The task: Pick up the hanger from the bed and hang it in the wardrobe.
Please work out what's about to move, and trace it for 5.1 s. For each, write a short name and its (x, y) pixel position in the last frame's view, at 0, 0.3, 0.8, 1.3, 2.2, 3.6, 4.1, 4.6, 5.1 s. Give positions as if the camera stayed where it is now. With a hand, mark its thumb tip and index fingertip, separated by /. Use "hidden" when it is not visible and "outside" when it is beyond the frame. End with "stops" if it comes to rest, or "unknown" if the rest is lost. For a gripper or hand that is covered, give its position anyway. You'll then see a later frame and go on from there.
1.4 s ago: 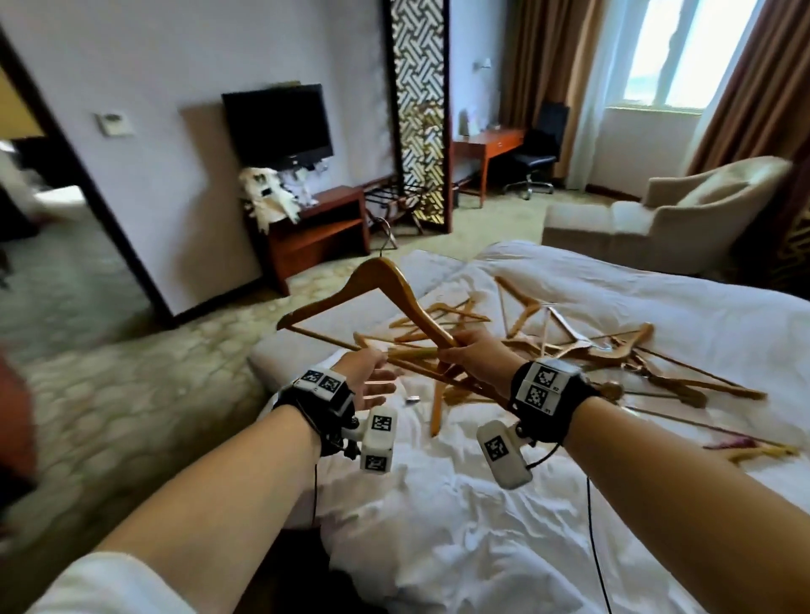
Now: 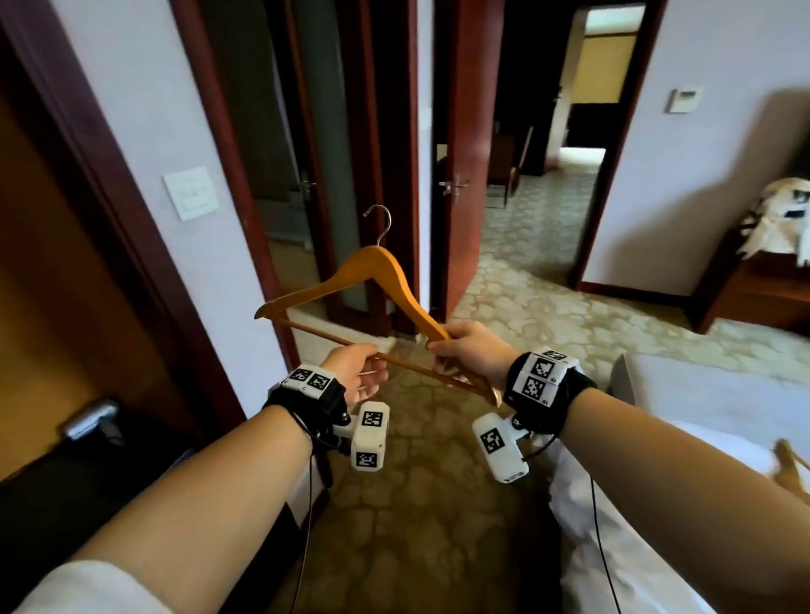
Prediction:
slim wooden hanger: (376, 281) (285, 255) (163, 260) outside outside outside outside outside hidden
left hand: (375, 347)/(380, 356) (299, 319)/(301, 328) (189, 323)/(199, 329) (41, 310)/(44, 307) outside outside outside (157, 284)/(165, 272) (332, 286)/(338, 280)
right hand: (428, 348)/(430, 353) (350, 307)/(352, 311) (254, 295)/(246, 300) (100, 272)/(102, 271) outside outside outside (193, 277)/(184, 277) (376, 287)/(374, 282)

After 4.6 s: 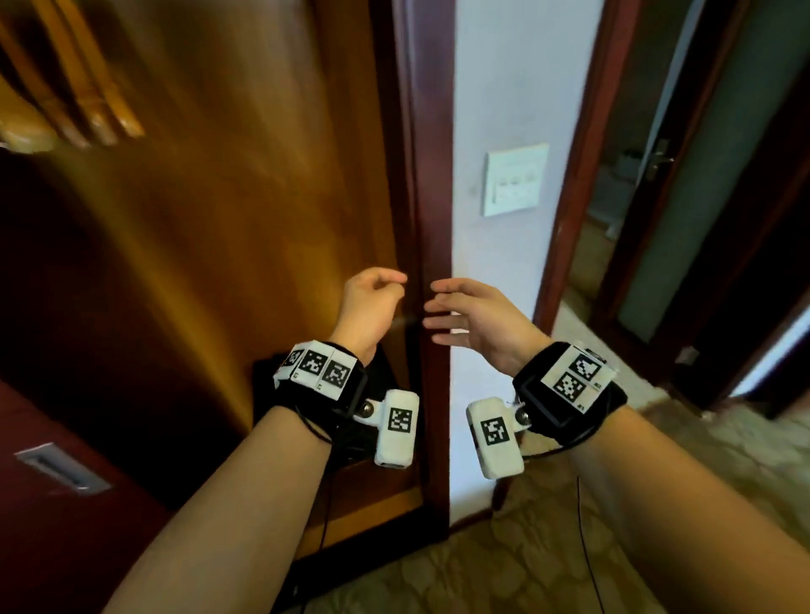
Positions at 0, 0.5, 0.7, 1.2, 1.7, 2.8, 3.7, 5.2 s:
left hand: (401, 290)/(414, 278) (623, 372)/(641, 372) (741, 464)/(762, 469) unknown
right hand: (440, 299)/(432, 290) (717, 426)/(716, 413) outside unknown

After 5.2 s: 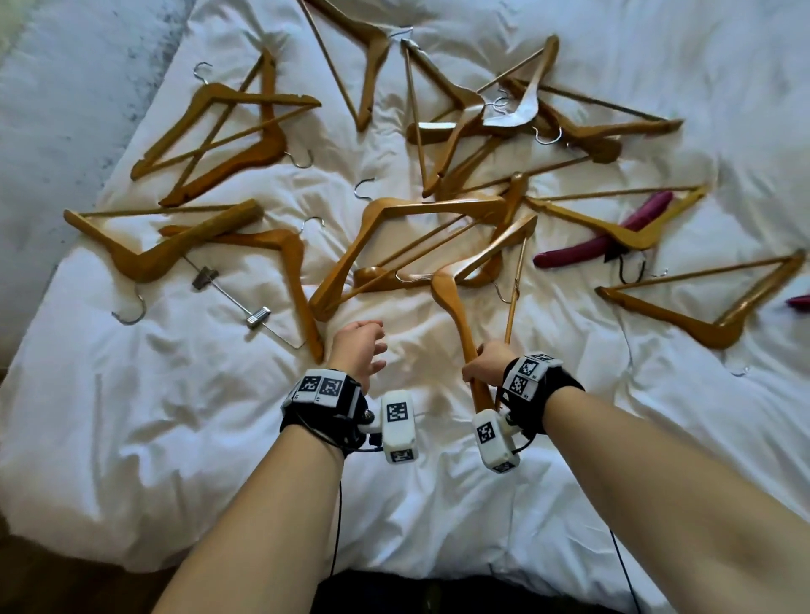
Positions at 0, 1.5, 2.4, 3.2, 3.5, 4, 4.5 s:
wide-shouldered wooden hanger: (456, 289) (468, 285) (507, 248) (633, 167) (644, 143) (357, 217) outside
left hand: (376, 329)/(385, 320) (391, 281)/(396, 281) (513, 299)/(519, 289) (755, 295)/(754, 279) outside (569, 482)/(622, 483) outside
right hand: (459, 376)/(469, 373) (476, 363)/(482, 365) (489, 319)/(478, 317) (708, 351)/(696, 338) (779, 413)/(785, 399) (707, 599)/(674, 551) outside

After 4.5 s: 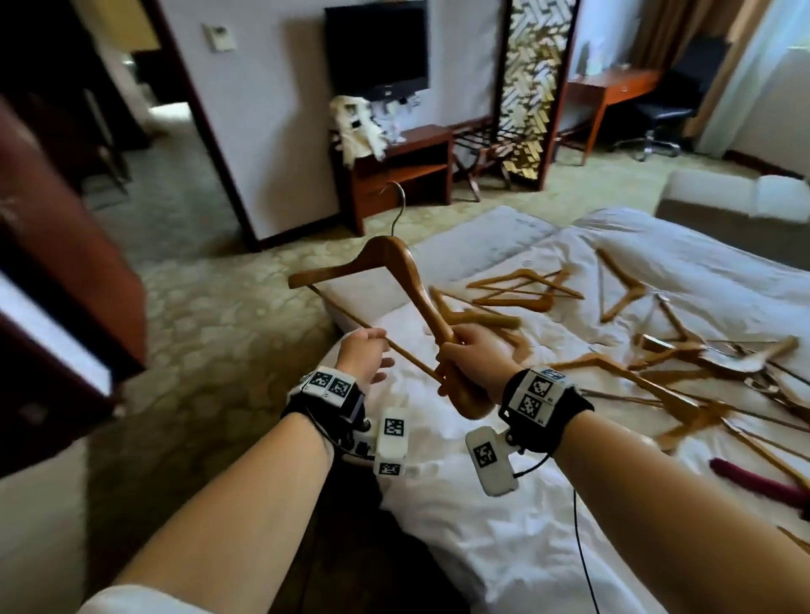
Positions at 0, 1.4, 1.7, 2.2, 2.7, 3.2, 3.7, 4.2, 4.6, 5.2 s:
left hand: (387, 342)/(396, 328) outside unknown
right hand: (448, 357)/(447, 352) outside unknown

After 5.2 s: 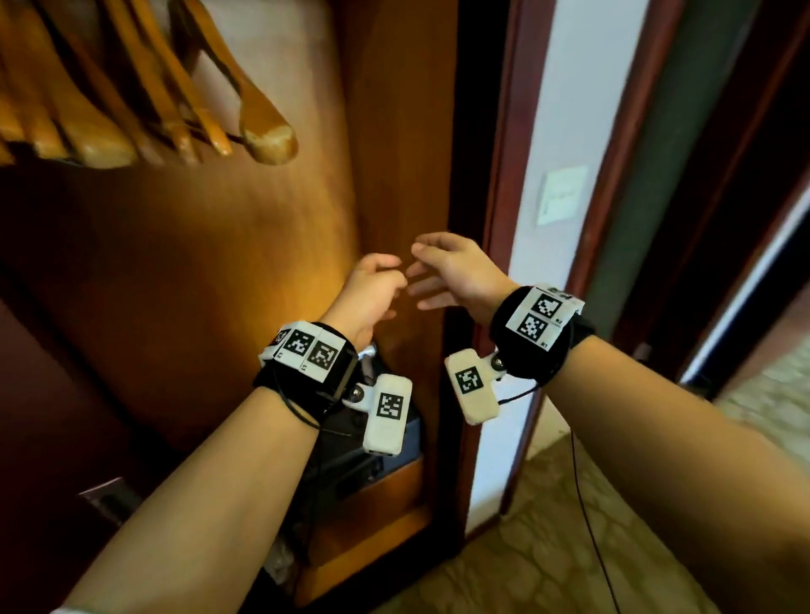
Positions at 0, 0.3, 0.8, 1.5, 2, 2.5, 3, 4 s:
left hand: (399, 278)/(403, 257) (570, 325)/(578, 310) outside unknown
right hand: (407, 244)/(408, 241) (601, 314)/(595, 309) outside unknown

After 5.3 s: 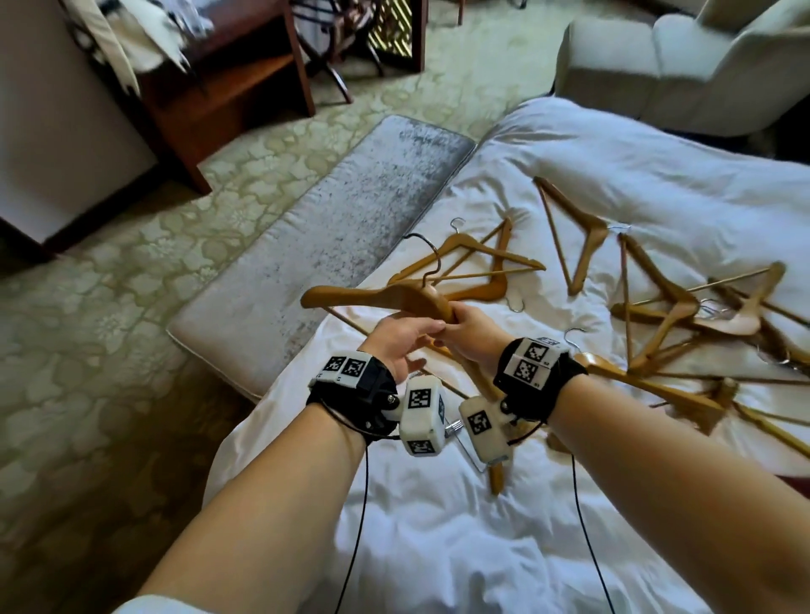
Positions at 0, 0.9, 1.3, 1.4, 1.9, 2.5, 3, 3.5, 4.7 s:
thick light wooden hanger: (415, 301) outside outside outside hidden hidden hidden hidden hidden
left hand: (443, 327)/(435, 320) outside outside outside unknown
right hand: (430, 332)/(428, 325) outside outside outside outside unknown

